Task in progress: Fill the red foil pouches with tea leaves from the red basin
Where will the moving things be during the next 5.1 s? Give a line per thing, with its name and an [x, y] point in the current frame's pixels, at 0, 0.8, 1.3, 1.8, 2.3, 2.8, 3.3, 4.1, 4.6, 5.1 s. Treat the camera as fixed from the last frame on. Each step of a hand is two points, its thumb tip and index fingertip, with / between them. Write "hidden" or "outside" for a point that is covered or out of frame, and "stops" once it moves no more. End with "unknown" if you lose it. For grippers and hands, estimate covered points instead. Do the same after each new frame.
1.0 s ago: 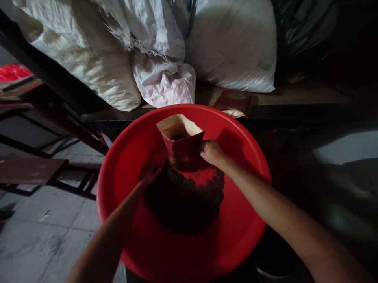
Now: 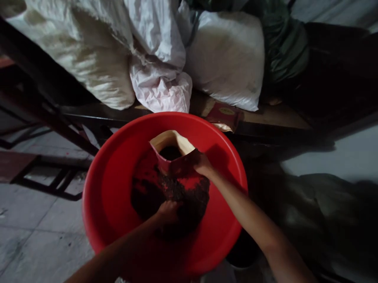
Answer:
left hand: [177, 225]/[182, 205] [137, 207]/[148, 196] [142, 219]/[146, 220] [135, 222]/[149, 218] [142, 219]/[148, 214] [142, 219]/[149, 214] [143, 219]/[147, 211] [143, 219]/[147, 210] [143, 218]/[148, 209] [145, 220]/[150, 211]
right hand: [186, 159]/[184, 162] [193, 204]/[192, 203] [182, 195]/[182, 192] [182, 189]/[181, 188] [181, 187]/[177, 187] [183, 189]/[179, 187] [184, 191]/[181, 191] [186, 193]/[185, 194] [174, 200]/[173, 202] [171, 202]/[169, 202]

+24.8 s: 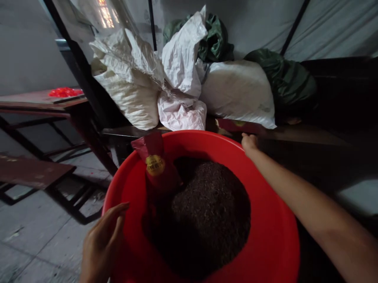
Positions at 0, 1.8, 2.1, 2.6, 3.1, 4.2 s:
open red foil pouch: [157, 165] [152, 182] [161, 178] [153, 175] [176, 182] hidden
left hand: [124, 215]/[128, 208] [137, 163]/[144, 158] [147, 155]/[154, 154] [137, 161]/[144, 155] [147, 185]/[152, 181] unknown
right hand: [247, 128]/[242, 130] [204, 175]/[201, 171] [186, 151]/[185, 150] [158, 177]/[155, 167] [212, 173]/[200, 177] [219, 188]/[216, 181]

